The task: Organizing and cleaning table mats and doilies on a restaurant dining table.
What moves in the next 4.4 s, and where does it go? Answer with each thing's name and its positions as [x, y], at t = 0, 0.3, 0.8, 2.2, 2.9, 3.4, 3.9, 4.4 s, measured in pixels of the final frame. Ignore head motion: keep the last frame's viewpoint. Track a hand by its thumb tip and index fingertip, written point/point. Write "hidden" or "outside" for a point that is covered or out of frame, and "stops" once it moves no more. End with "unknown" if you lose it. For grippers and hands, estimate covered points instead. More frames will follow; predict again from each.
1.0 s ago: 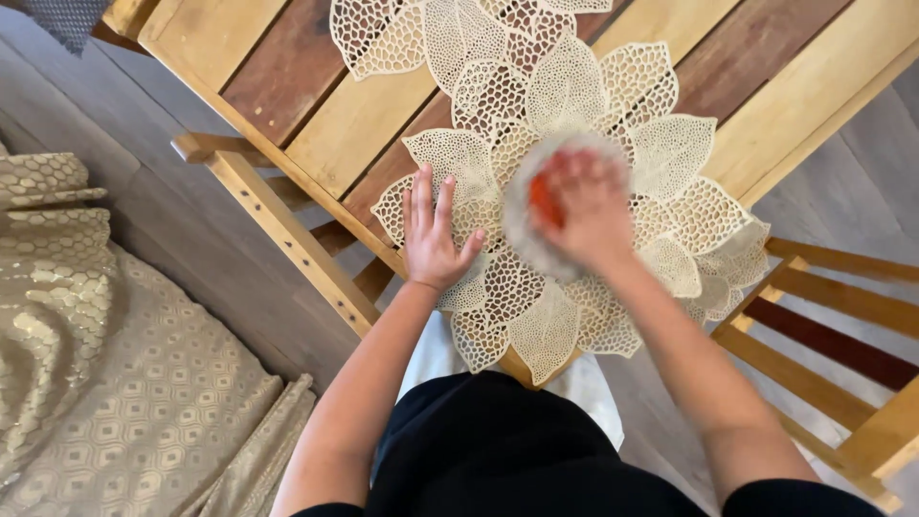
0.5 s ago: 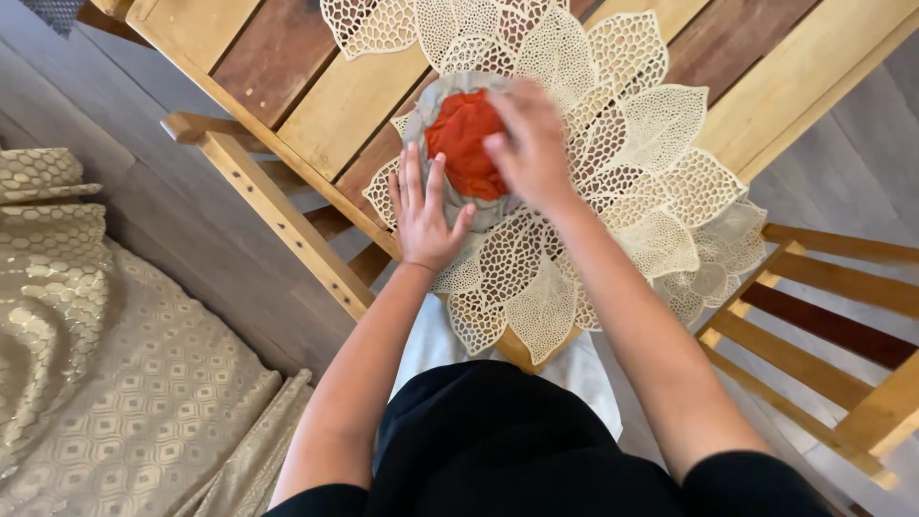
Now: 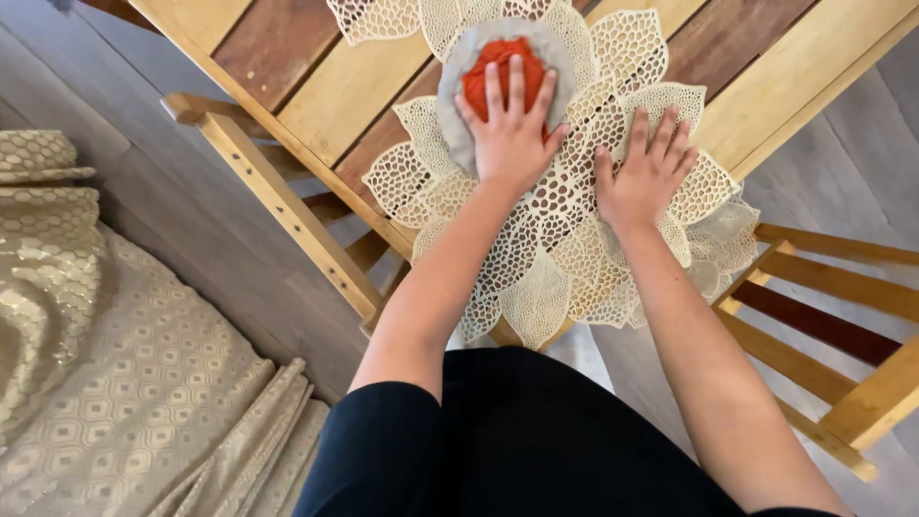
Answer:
round orange and gray cleaning cloth: [504, 89] [452, 240] [532, 195] [557, 267] [565, 281] [532, 283] [502, 346] [416, 284]
cream flower-shaped lace doily: [553, 191] [553, 191] [553, 191] [861, 379] [697, 266] [654, 288] stops
left hand: [565, 130]/[549, 75] [496, 276]/[495, 233] [571, 239]/[575, 193] [548, 241]/[564, 240] [556, 256]/[573, 259] [519, 262]/[542, 253] [490, 331]/[502, 298] [424, 309]/[413, 255]
right hand: [599, 141]/[643, 104] [597, 137]/[645, 98] [598, 140]/[644, 99] [918, 395]/outside [621, 332]/[637, 320] [636, 316]/[646, 300] [511, 371]/[510, 325] [418, 291]/[424, 268]

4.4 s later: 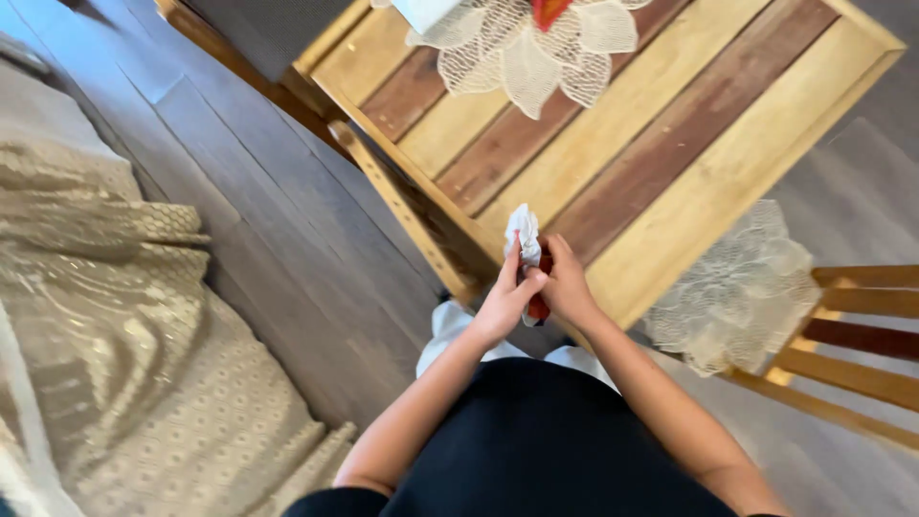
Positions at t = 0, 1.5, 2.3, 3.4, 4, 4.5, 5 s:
round orange and gray cleaning cloth: [528, 261] [434, 134] [422, 39] [415, 29] [415, 29] [431, 86] [546, 189]
white perforated cutlery holder: [428, 13] [428, 13] [428, 13] [428, 13] [428, 13] outside [495, 152]
left hand: [539, 277]/[524, 241] [379, 115]/[397, 117] [364, 56]/[370, 61] outside outside outside [441, 80]/[453, 101]
right hand: [528, 270]/[532, 251] [436, 134]/[448, 122] [392, 47]/[400, 34] [383, 8]/outside outside [424, 96]/[450, 91] [558, 209]/[575, 191]

